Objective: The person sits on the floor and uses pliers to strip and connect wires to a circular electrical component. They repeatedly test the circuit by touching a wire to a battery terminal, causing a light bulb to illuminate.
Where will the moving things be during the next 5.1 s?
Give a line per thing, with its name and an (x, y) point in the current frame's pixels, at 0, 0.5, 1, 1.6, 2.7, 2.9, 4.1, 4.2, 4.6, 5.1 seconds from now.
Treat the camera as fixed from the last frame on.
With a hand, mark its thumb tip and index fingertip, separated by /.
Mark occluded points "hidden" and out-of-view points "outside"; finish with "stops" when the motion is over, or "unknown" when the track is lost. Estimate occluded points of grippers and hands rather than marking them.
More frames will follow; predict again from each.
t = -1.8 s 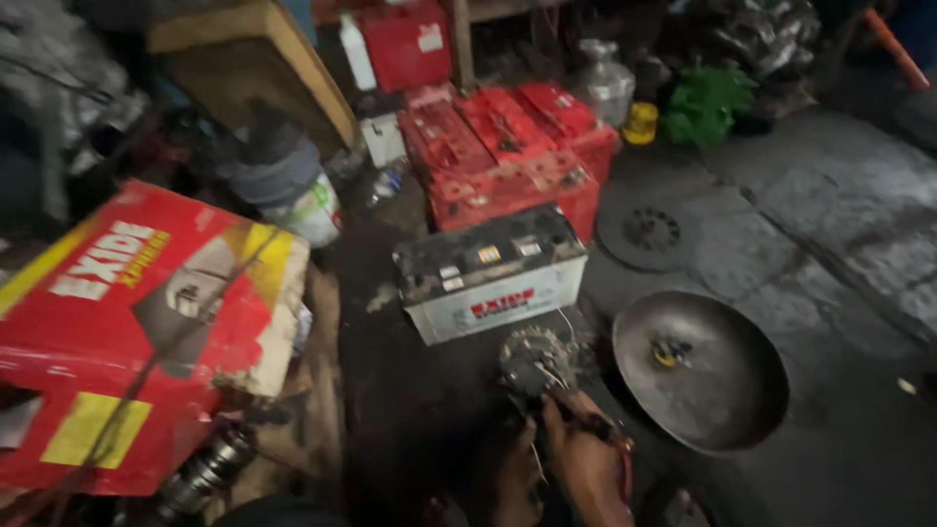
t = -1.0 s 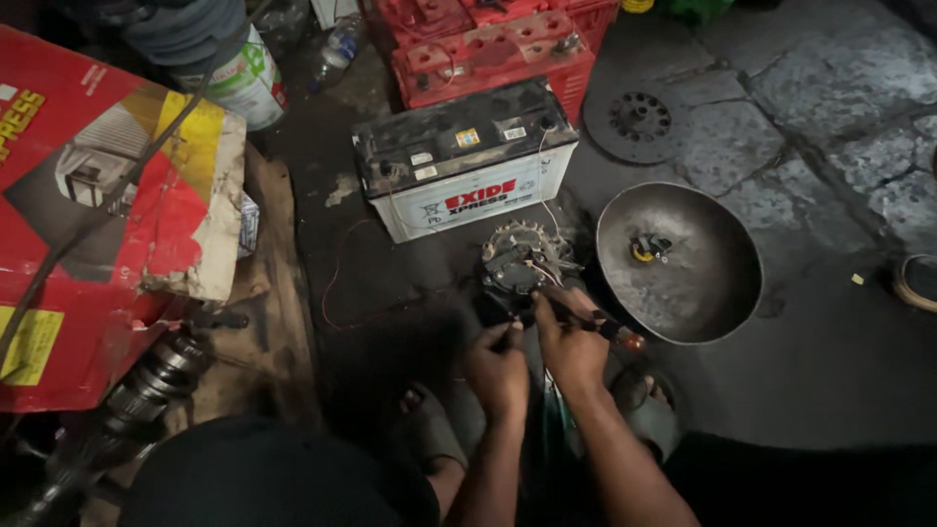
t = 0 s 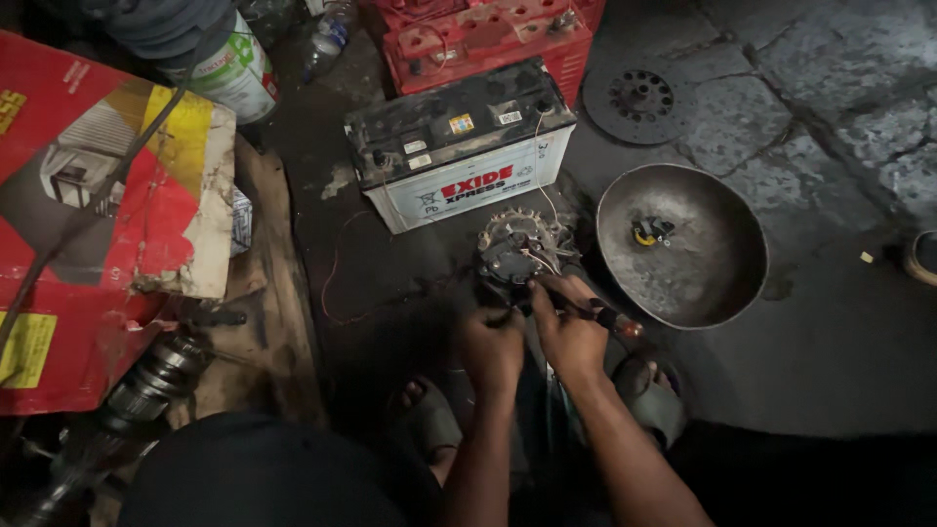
amber test bulb with black holder and lead: (615, 321) (621, 324) (620, 322) (619, 307) (659, 290) (664, 259) (663, 223) stops
thin white jumper wire: hidden hidden hidden hidden hidden hidden (515, 337) (513, 344) (560, 390) (545, 323)
left hand: (518, 312)/(511, 316) (520, 317)/(511, 318) (517, 306)/(499, 317) (514, 310)/(501, 318) (523, 313)/(521, 314) (527, 316)/(525, 316) (529, 310)/(513, 301) (528, 318)/(515, 320) (547, 295)/(534, 308) (556, 354)/(522, 356)
right hand: (535, 287)/(539, 280) (541, 289)/(545, 283) (536, 292)/(540, 284) (530, 286)/(537, 284) (560, 274)/(563, 268) (562, 265)/(566, 262) (615, 287)/(619, 276) (596, 308)/(589, 305) (576, 333)/(568, 339) (575, 308)/(568, 313)

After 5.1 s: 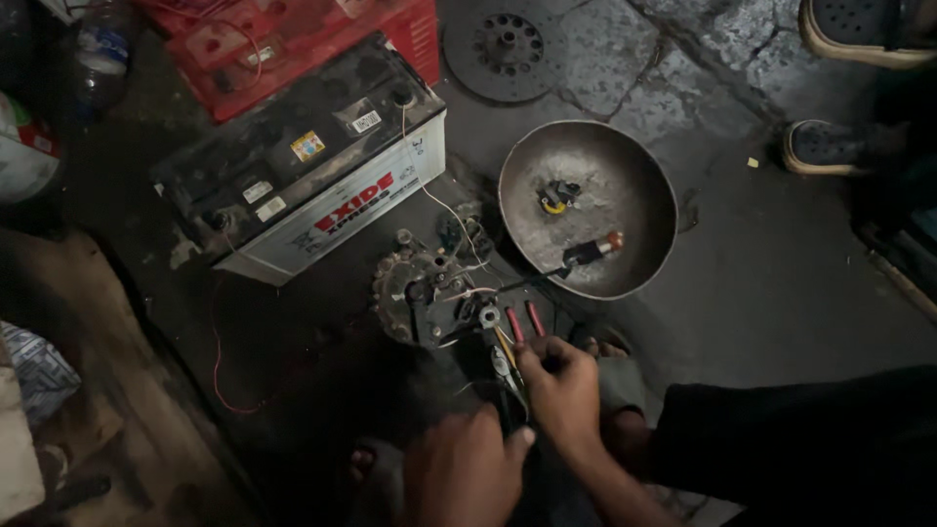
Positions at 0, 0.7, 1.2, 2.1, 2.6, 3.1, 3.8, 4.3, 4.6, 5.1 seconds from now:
thin white jumper wire: (501, 386) (498, 379) (512, 369) (507, 369) hidden hidden hidden (505, 350) stops
left hand: (526, 439)/(490, 445) (537, 441)/(496, 434) (496, 404)/(491, 320) (495, 411)/(491, 329) (504, 380)/(503, 325) (506, 373)/(500, 330) (487, 392)/(486, 323) (494, 420)/(477, 322) stops
right hand: (524, 349)/(519, 354) (524, 345)/(521, 352) (513, 345)/(512, 335) (511, 354)/(509, 340) (513, 355)/(519, 333) (528, 346)/(528, 313) (512, 360)/(510, 357) outside/(907, 488) outside outside

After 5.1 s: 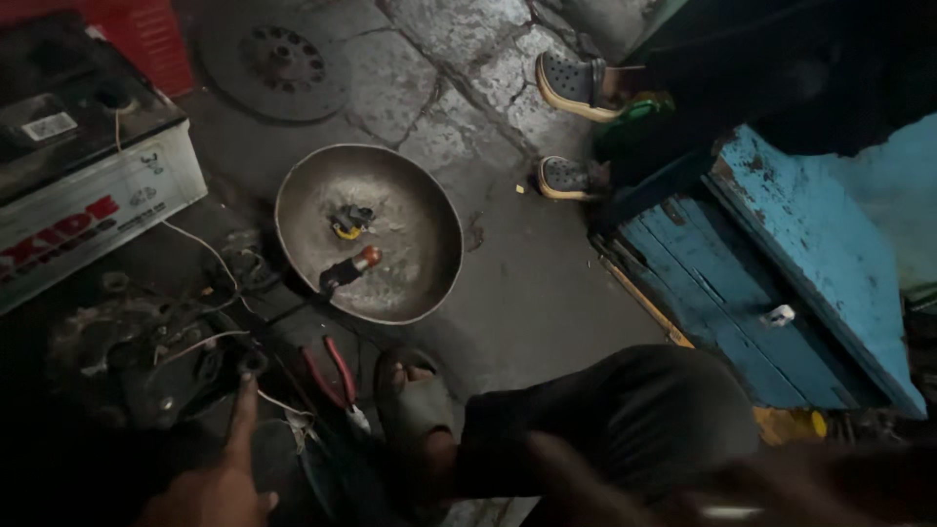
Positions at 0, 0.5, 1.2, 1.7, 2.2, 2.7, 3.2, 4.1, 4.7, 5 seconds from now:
thin white jumper wire: (286, 407) (297, 431) (315, 467) (281, 446) (264, 439) (246, 455) (227, 472) (257, 443) (271, 441) (283, 372)
left hand: (275, 498)/(240, 388) (277, 473)/(250, 376) (273, 477)/(263, 392) (310, 506)/(310, 521) (289, 500)/(281, 500) (292, 512)/(294, 515) (298, 517)/outside (293, 508)/(294, 519) (296, 519)/outside (308, 512)/(293, 523)
right hand: outside/(698, 523) (306, 467)/(292, 407) (299, 418)/(297, 434) (314, 395)/(310, 412) (303, 397)/(298, 384) (277, 404)/(276, 361) (313, 406)/(289, 357) (291, 410)/(274, 362) (285, 413)/(265, 380) (272, 390)/(275, 372)

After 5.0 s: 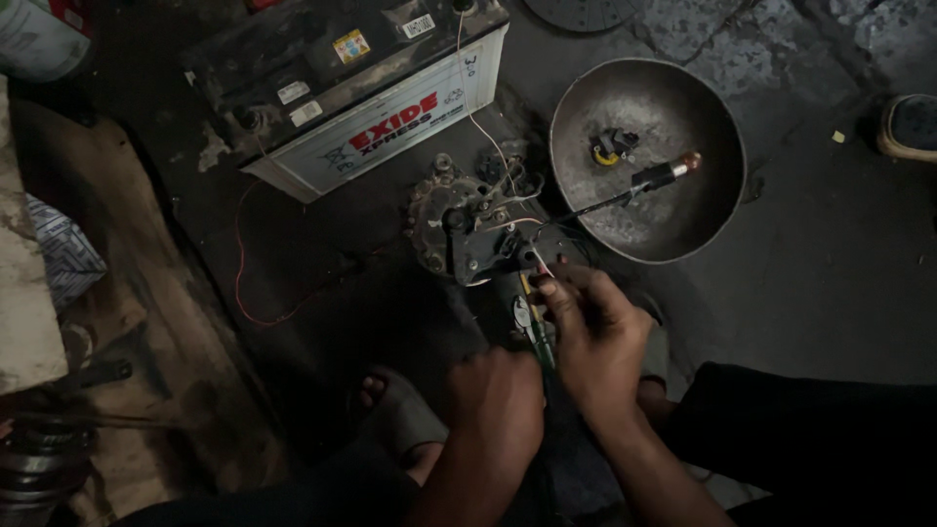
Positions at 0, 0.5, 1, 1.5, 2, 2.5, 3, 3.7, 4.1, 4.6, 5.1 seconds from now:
left hand: (536, 395)/(522, 397) (524, 384)/(520, 378) (543, 389)/(526, 386) (541, 392)/(524, 390) (541, 387)/(523, 385) (543, 394)/(523, 390) (540, 390)/(529, 389) (528, 380)/(528, 380) (527, 382)/(528, 385) (528, 390)/(524, 392) (533, 379)/(533, 384)
right hand: (546, 284)/(549, 269) (551, 267)/(548, 263) (551, 270)/(553, 283) (550, 271)/(550, 284) (546, 278)/(540, 280) (546, 275)/(542, 285) (556, 263)/(550, 281) (550, 266)/(543, 272) (562, 283)/(557, 300) (550, 285)/(542, 300) (537, 280)/(529, 286)

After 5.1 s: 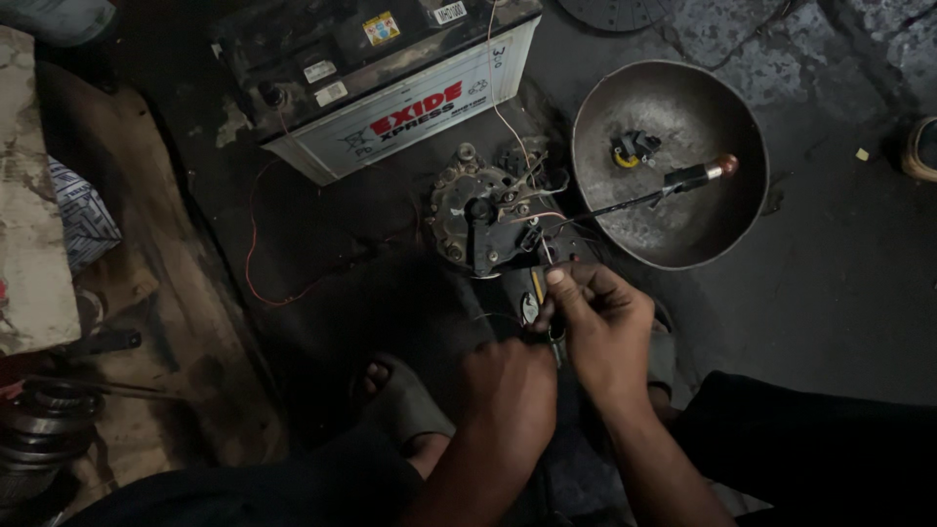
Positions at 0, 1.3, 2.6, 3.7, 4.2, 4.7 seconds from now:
thin white jumper wire: (550, 263) hidden (533, 267) (534, 271) (525, 274) (504, 302)
left hand: (538, 378)/(537, 384) (529, 362)/(520, 362) (521, 408)/(504, 396) (506, 410)/(489, 403) (487, 420)/(463, 340) (223, 448)/(51, 292)
right hand: (551, 277)/(542, 283) (538, 293)/(523, 295) (539, 279)/(532, 284) (541, 281)/(540, 305) (534, 294)/(533, 294) (515, 314)/(519, 322)

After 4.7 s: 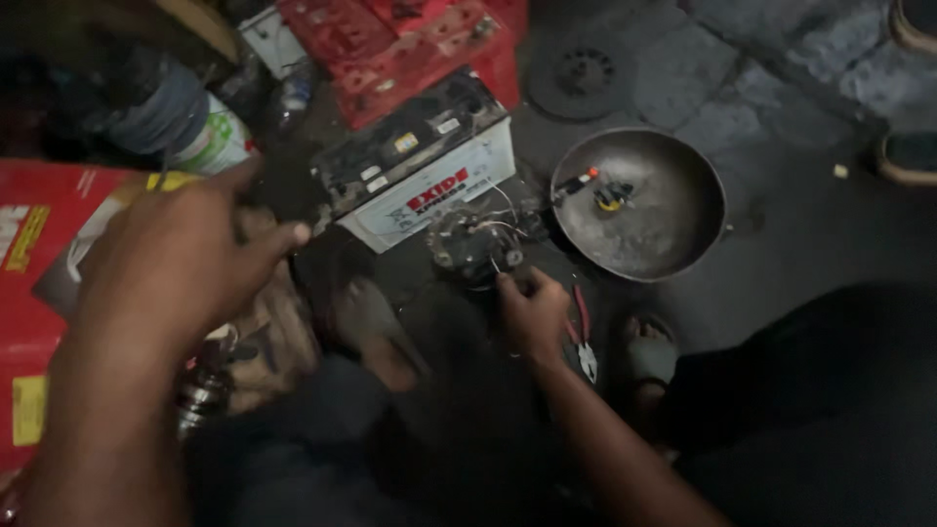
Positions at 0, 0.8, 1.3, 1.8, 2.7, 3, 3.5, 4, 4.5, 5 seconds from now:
round metal alternator: (474, 246) (492, 240) (489, 257) (498, 233) (500, 252) (494, 253) (494, 248) stops
thin white jumper wire: (498, 271) (505, 253) (511, 255) (498, 251) (506, 257) (517, 261) (518, 247) (505, 252) stops
left hand: (299, 248)/(243, 185) (444, 223)/(424, 208) (454, 256)/(445, 187) (477, 240)/(448, 196) (465, 226)/(461, 208) (438, 225)/(448, 213) (436, 231)/(445, 222) stops
right hand: (505, 277)/(514, 288) (516, 256)/(511, 256) (520, 260)/(515, 268) (505, 257)/(500, 257) (511, 259)/(508, 264) (526, 268)/(519, 269) (528, 255)/(527, 255) (519, 256)/(515, 252) stops

